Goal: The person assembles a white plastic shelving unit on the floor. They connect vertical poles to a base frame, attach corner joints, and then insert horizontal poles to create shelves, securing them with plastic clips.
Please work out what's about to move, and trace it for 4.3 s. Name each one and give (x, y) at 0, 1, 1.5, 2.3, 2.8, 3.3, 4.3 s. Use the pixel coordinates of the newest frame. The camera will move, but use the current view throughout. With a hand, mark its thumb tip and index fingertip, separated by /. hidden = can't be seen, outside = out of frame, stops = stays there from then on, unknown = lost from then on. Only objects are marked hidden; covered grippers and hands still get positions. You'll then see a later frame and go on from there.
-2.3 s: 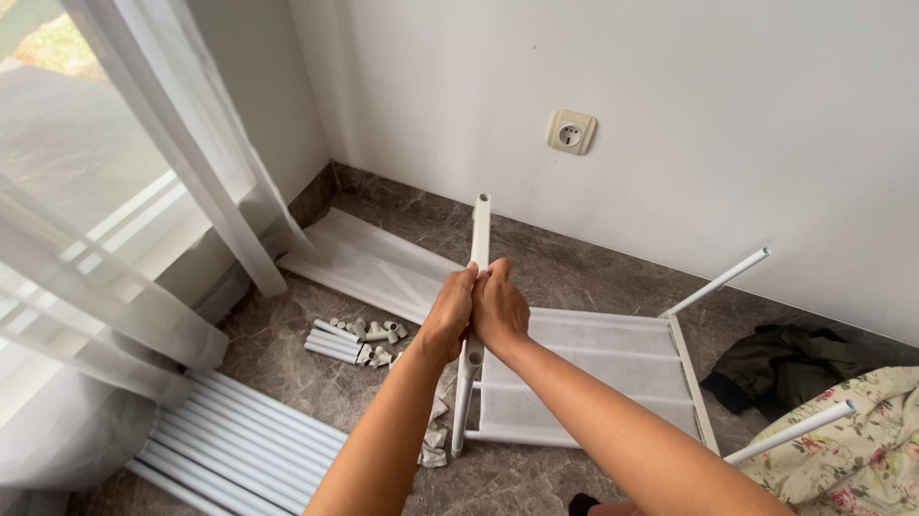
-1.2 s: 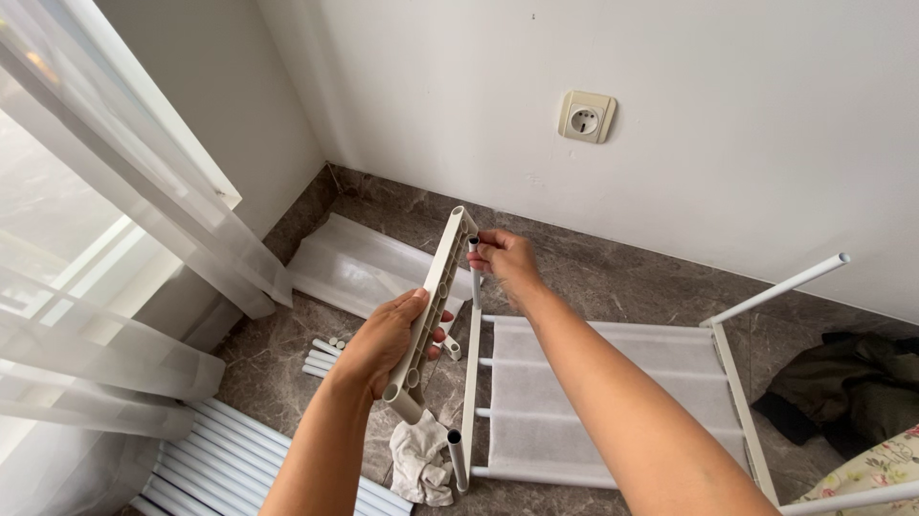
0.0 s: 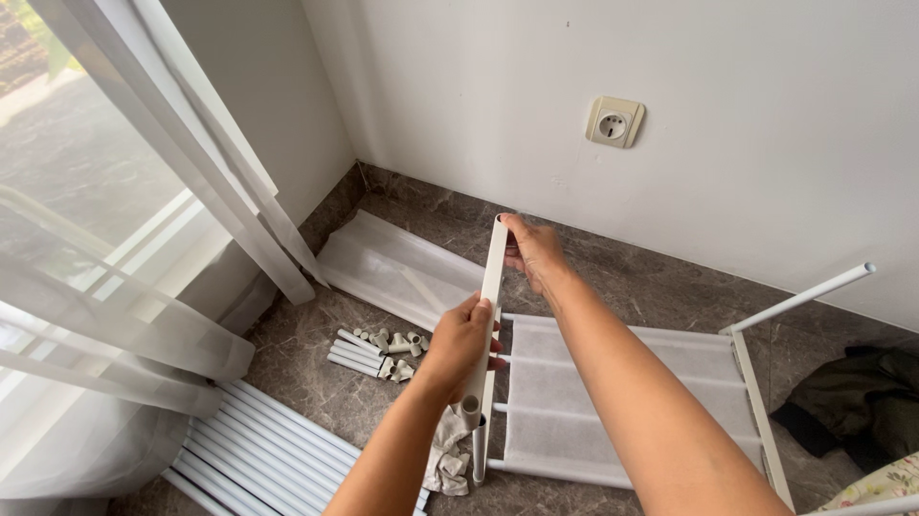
white plastic side bracket: (488, 305) (499, 299) (500, 296) (505, 297) (502, 300) (505, 298) (511, 292)
white rack frame with fabric shelf and upright poles: (620, 401) (633, 426) (622, 431) (619, 431) (621, 429) stops
left hand: (487, 304)/(485, 295) (464, 378)/(493, 401) (460, 392)/(492, 407) (470, 388)/(496, 410) (483, 378)/(502, 401) (505, 385)/(511, 414) (449, 367)/(514, 388)
right hand: (504, 218)/(496, 231) (486, 266)/(488, 291) (489, 266)/(490, 291) (491, 268)/(493, 295) (490, 271)/(490, 303) (492, 269)/(495, 304) (465, 270)/(505, 215)

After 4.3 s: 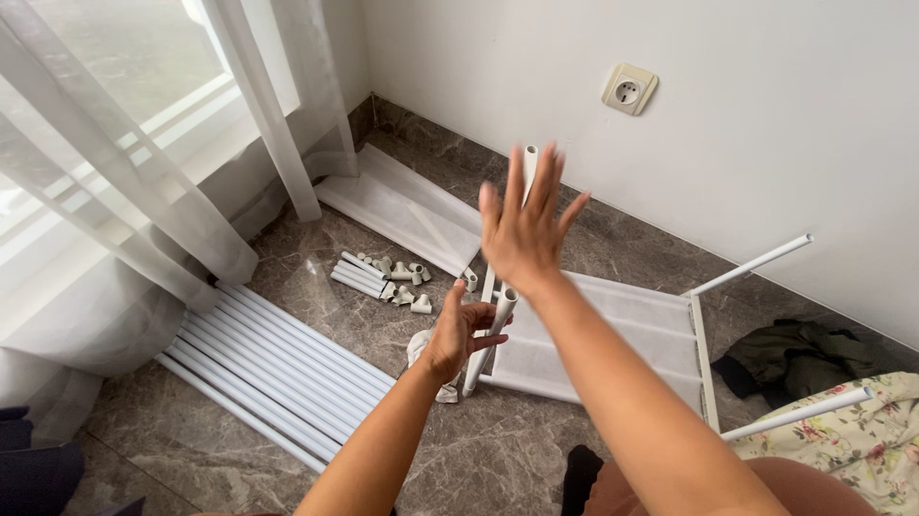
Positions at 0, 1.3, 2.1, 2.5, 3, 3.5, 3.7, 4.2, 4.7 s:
white plastic side bracket: (520, 218) (502, 248) (491, 259) (495, 261) (517, 220) (524, 226) (524, 221) (520, 217) (512, 210)
white rack frame with fabric shelf and upright poles: (596, 344) (614, 331) (617, 318) (611, 323) (613, 335) (623, 352) (626, 351) (613, 346) (600, 339)
left hand: (456, 281)/(507, 310) (523, 192)/(500, 178) (515, 182)/(507, 173) (519, 181)/(509, 175) (510, 258)/(513, 271) (509, 280)/(509, 290) (506, 279)/(508, 287) (499, 282)/(500, 293) (503, 319)/(501, 316)
right hand: (487, 188)/(525, 147) (529, 196)/(522, 186) (517, 163)/(498, 186) (522, 164)/(501, 183) (523, 262)/(495, 287) (530, 297)/(488, 326) (513, 296)/(484, 313) (508, 295)/(489, 318) (494, 270)/(492, 284)

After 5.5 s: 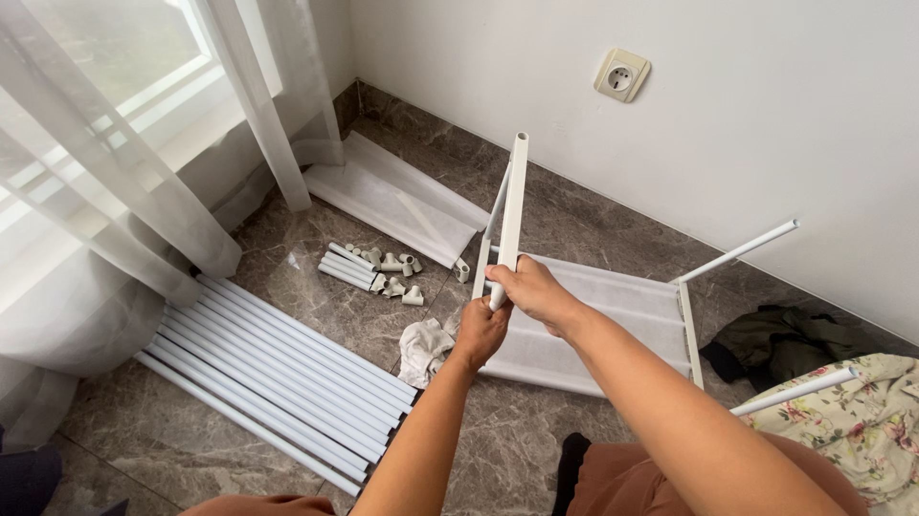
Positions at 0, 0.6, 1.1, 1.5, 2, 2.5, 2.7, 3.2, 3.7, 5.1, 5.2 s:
white plastic side bracket: (513, 204) (513, 200) (515, 203) (495, 201) (494, 196) (498, 197) (503, 193) (505, 197) (494, 206) (518, 186) (506, 191)
white rack frame with fabric shelf and upright poles: (589, 327) (585, 324) (597, 326) (612, 351) (614, 347) (615, 344) (616, 342) (615, 343) (604, 335) (599, 324) (588, 325)
left hand: (513, 298)/(511, 317) (510, 295)/(515, 305) (487, 284)/(471, 267) (478, 255)/(465, 258) (478, 224)/(458, 251) (496, 227)/(479, 254) (498, 226)/(478, 258) (495, 226)/(480, 257) (495, 225)/(475, 238) (452, 260)/(482, 283) (452, 274)/(481, 289)
right hand: (492, 271)/(489, 287) (493, 258)/(490, 273) (520, 254)/(480, 276) (477, 269)/(453, 274) (473, 278)/(449, 302) (457, 279)/(454, 312) (456, 280)/(457, 309) (472, 273)/(454, 291) (520, 204)/(513, 209) (454, 197)/(450, 178) (437, 219)/(434, 200)

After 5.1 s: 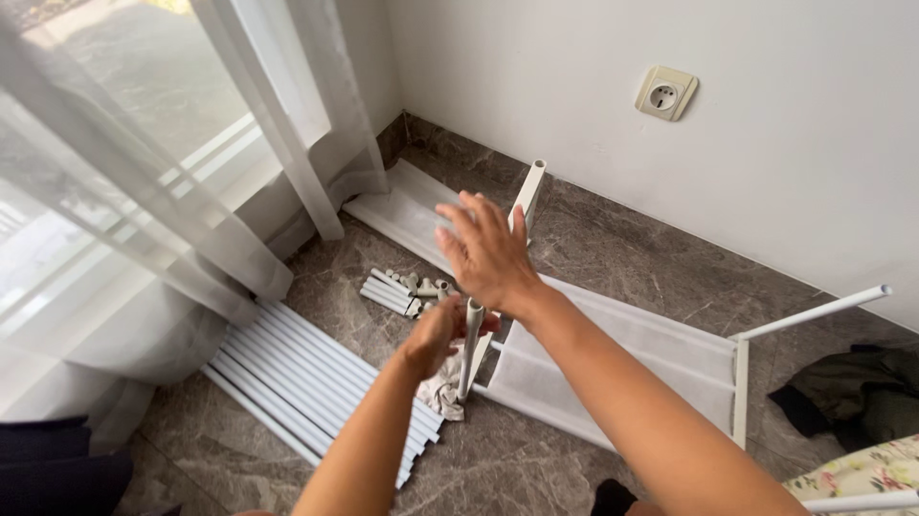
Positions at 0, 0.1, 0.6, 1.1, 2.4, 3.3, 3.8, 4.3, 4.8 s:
white plastic side bracket: (517, 218) (506, 223) (502, 234) (515, 242) (517, 210) (585, 145) (583, 189) (539, 236) (504, 255)
white rack frame with fabric shelf and upright poles: (615, 365) (606, 363) (596, 369) (613, 373) (614, 366) (686, 381) (733, 409) (719, 395) (718, 388)
left hand: (455, 293)/(490, 316) (457, 306)/(489, 322) (461, 314)/(484, 323) (469, 315)/(487, 328) (490, 300)/(492, 292) (536, 214)/(545, 165) (580, 217)/(594, 176) (535, 205)/(545, 228) (528, 192)/(547, 245)
right hand: (447, 233)/(448, 211) (430, 255)/(433, 233) (436, 242)/(454, 223) (446, 259)/(455, 263) (491, 236)/(487, 252) (600, 209)/(596, 186) (600, 248)/(593, 250) (540, 269)/(551, 284) (544, 268)/(556, 273)

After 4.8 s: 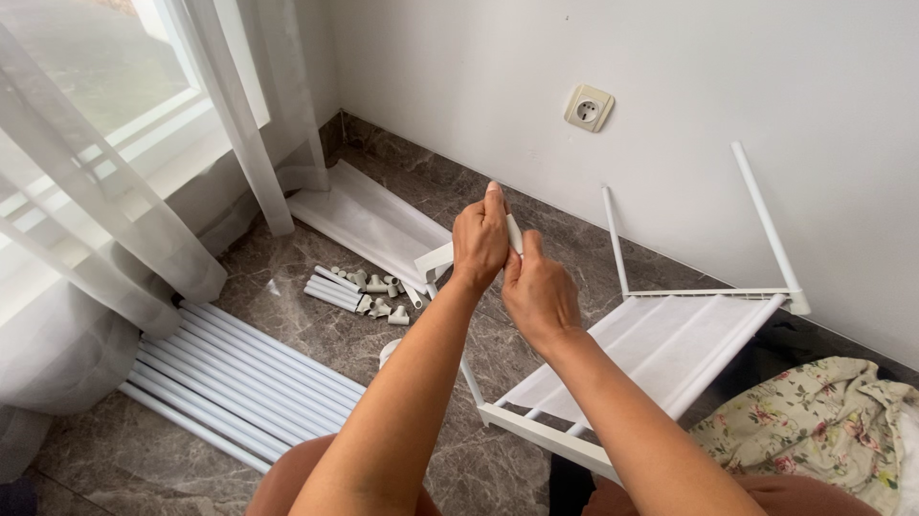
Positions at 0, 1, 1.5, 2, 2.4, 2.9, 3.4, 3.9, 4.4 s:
white plastic side bracket: (467, 244) (478, 232) (483, 179) (536, 170) (520, 169) (512, 195) stops
white plastic side bracket: hidden hidden hidden hidden hidden (396, 267) (396, 267) (412, 255) (582, 141)
white rack frame with fabric shelf and upright poles: (646, 358) (642, 367) (618, 358) (595, 337) (582, 326) (580, 314) stops
left hand: (492, 183)/(507, 231) (493, 168)/(516, 212) (459, 183)/(463, 188) (524, 253)/(521, 223) (467, 270)/(473, 258) (374, 317)/(380, 312) (390, 310)/(397, 308) (381, 281)/(388, 276) (621, 192)/(603, 182)
right hand: (507, 251)/(517, 255) (525, 253)/(521, 286) (525, 213)/(505, 234) (513, 250)/(510, 245) (487, 245)/(485, 251) (412, 319)/(418, 319) (416, 320)/(411, 306) (428, 264)/(437, 250) (680, 261)/(658, 240)

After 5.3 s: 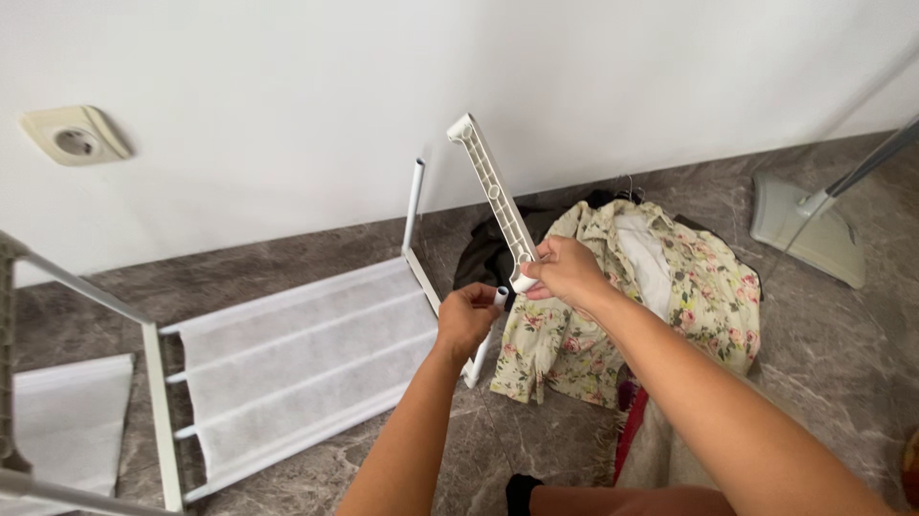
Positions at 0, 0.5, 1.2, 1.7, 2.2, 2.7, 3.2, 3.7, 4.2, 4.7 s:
white plastic side bracket: (494, 193) (484, 201) (469, 224) (477, 234) (493, 241) (487, 239) (477, 236) (479, 240) (479, 242) (472, 233)
left hand: (500, 310)/(499, 297) (511, 312)/(511, 301) (494, 299)/(495, 288) (483, 231)/(462, 220) (498, 231)/(481, 222) (494, 232)/(477, 228) (486, 231)/(475, 230) (483, 230)/(476, 233) (480, 233)/(475, 239) (476, 232)/(471, 241)
right hand: (523, 266)/(525, 263) (516, 272)/(524, 268) (514, 302)/(529, 288) (491, 207)/(493, 199) (437, 160)/(443, 166) (433, 174)/(435, 172) (429, 184)/(434, 182) (415, 153)/(436, 153) (417, 144)/(429, 132) (449, 152)/(464, 126)

